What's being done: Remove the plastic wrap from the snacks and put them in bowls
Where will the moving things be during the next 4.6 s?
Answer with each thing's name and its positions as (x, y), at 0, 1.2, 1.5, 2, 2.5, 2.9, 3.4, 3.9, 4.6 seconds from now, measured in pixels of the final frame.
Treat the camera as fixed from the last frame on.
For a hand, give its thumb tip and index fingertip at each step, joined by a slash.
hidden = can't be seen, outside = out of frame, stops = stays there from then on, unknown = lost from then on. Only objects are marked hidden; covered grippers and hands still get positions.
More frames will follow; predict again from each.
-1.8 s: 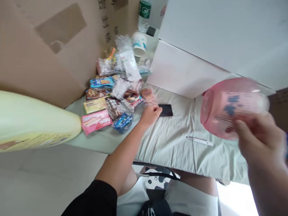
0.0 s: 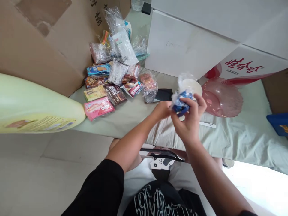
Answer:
blue snack packets: (182, 103) (181, 119) (182, 118) (183, 112) (178, 101) (181, 103) (173, 104) (180, 109) (181, 101)
clear plastic wrap: (183, 96) (183, 119) (185, 121) (185, 113) (179, 102) (183, 103) (175, 103) (182, 110) (184, 102)
white utility knife: (207, 124) (206, 132) (207, 121) (193, 117) (189, 113) (190, 110) (182, 111) (194, 113) (187, 113)
left hand: (175, 105)/(171, 109) (185, 112)/(182, 109) (186, 110)/(184, 111) (187, 113)/(182, 106) (184, 109)/(171, 91) (184, 105)/(177, 101) (180, 111)/(171, 95) (182, 117)/(176, 104) (182, 110)/(175, 99)
right hand: (173, 112)/(177, 100) (193, 131)/(202, 122) (196, 124)/(197, 125) (182, 116)/(184, 118) (183, 114)/(177, 106) (182, 114)/(178, 110) (178, 116)/(173, 111) (197, 120)/(191, 112) (190, 121)/(185, 112)

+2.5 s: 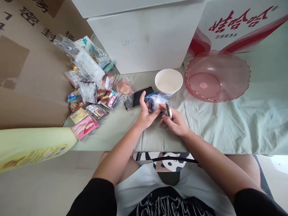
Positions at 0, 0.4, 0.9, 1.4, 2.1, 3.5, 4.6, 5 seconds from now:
blue snack packets: (155, 101) (158, 103) (150, 106) (164, 108) (158, 101) (174, 119) (182, 121) (175, 122)
clear plastic wrap: (158, 101) (161, 102) (152, 105) (167, 107) (162, 101) (185, 119) (172, 133) (169, 136)
white utility knife: (169, 112) (171, 108) (161, 111) (176, 110) (170, 112) (190, 107) (195, 107) (195, 107)
left hand: (162, 109)/(147, 92) (159, 105)/(155, 101) (157, 113)/(147, 97) (167, 116)/(159, 103) (160, 110)/(149, 101) (161, 121)/(160, 116) (160, 126)/(148, 134) (166, 124)/(167, 116)
right hand: (161, 116)/(156, 107) (163, 114)/(160, 110) (157, 118)/(153, 114) (180, 118)/(174, 109) (175, 120)/(166, 111) (200, 111)/(198, 115) (193, 133)/(187, 138) (180, 145)/(182, 151)

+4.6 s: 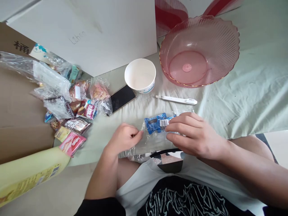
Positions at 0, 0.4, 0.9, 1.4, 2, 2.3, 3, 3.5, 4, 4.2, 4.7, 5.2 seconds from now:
blue snack packets: (158, 124) (160, 120) (151, 121) (165, 112) (165, 112) (212, 99) (184, 72) stops
clear plastic wrap: (153, 137) (153, 138) (146, 136) (147, 136) (139, 124) (145, 119) (145, 147) (141, 136) (152, 126) (153, 130) (147, 129) (146, 123)
left hand: (142, 129)/(130, 141) (151, 124)/(151, 114) (140, 112)/(144, 115) (140, 112)/(140, 116) (113, 110)/(115, 115) (118, 108)/(118, 117) (132, 125)/(128, 132) (126, 111)/(122, 120) (142, 118)/(141, 109) (147, 123)/(146, 113) (131, 111)/(129, 114) (124, 109)/(123, 112)
right hand: (172, 136)/(167, 141) (163, 149)/(168, 153) (161, 127)/(152, 114) (164, 119)/(156, 105) (163, 120)/(155, 106) (198, 112)/(187, 79) (163, 132)/(160, 106) (157, 148)/(148, 118) (161, 119)/(164, 121) (159, 121)/(162, 122) (161, 117)/(162, 103) (169, 110)/(171, 97)

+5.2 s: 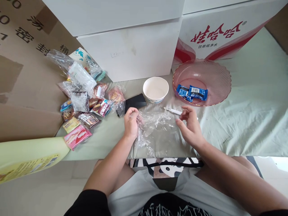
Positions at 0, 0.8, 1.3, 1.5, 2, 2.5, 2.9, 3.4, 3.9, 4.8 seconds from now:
clear plastic wrap: (155, 127) (150, 132) (151, 132) (151, 131) (152, 132) (152, 131) (149, 137) (146, 133) (156, 125) (158, 120)
left hand: (139, 112)/(137, 114) (140, 113)/(138, 115) (142, 113)/(141, 115) (143, 113)/(141, 115) (143, 113)/(142, 115) (143, 113)/(141, 115) (148, 114)/(147, 120) (144, 110)/(143, 114) (139, 111)/(136, 107) (145, 120)/(150, 117)
right hand: (176, 120)/(180, 109) (169, 131)/(162, 120) (166, 128)/(162, 120) (167, 127)/(162, 122) (167, 127)/(163, 123) (163, 127)/(164, 115) (157, 133)/(151, 123) (159, 131)/(152, 130) (175, 119)/(171, 120) (172, 116)/(171, 112)

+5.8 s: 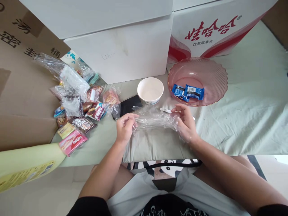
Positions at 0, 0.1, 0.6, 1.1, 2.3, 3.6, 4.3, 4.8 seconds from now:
clear plastic wrap: (156, 122) (156, 122) (151, 126) (151, 123) (153, 126) (153, 126) (151, 124) (153, 123)
left hand: (133, 118)/(135, 123) (132, 116)/(134, 120) (133, 113)/(134, 117) (134, 113)/(135, 117) (138, 117)/(139, 120) (140, 118)/(141, 123) (128, 112)/(129, 115) (129, 112)/(130, 115)
right hand: (174, 118)/(174, 107) (172, 122)/(172, 108) (158, 139)/(160, 116) (166, 125)/(162, 118) (166, 125)/(162, 122) (166, 127)/(161, 124) (176, 127)/(171, 114) (172, 119)/(171, 118)

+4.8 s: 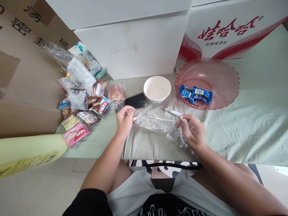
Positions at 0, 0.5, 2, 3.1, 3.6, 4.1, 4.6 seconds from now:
clear plastic wrap: (158, 122) (160, 124) (153, 152) (147, 143) (147, 143) (155, 141) (156, 147)
left hand: (133, 109)/(134, 112) (139, 114)/(139, 118) (144, 123)/(139, 130) (148, 121)/(138, 129) (149, 122)/(142, 129) (148, 119)/(141, 126) (144, 116)/(143, 117)
right hand: (178, 119)/(176, 119) (179, 123)/(181, 112) (163, 141)/(157, 136) (162, 148)/(148, 147) (152, 156)/(143, 154) (162, 144)/(156, 146) (168, 149)/(168, 153)

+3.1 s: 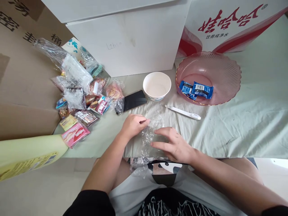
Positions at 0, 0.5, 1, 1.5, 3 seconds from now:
clear plastic wrap: (148, 141) (148, 141) (156, 139) (157, 145) (163, 131)
left hand: (149, 119)/(139, 127) (149, 120)/(142, 127) (148, 117)/(142, 124) (144, 114)/(143, 115) (158, 123)/(157, 117)
right hand: (163, 145)/(149, 145) (154, 154)/(144, 152) (163, 142)/(157, 143) (169, 146)/(169, 151) (170, 125)/(169, 126)

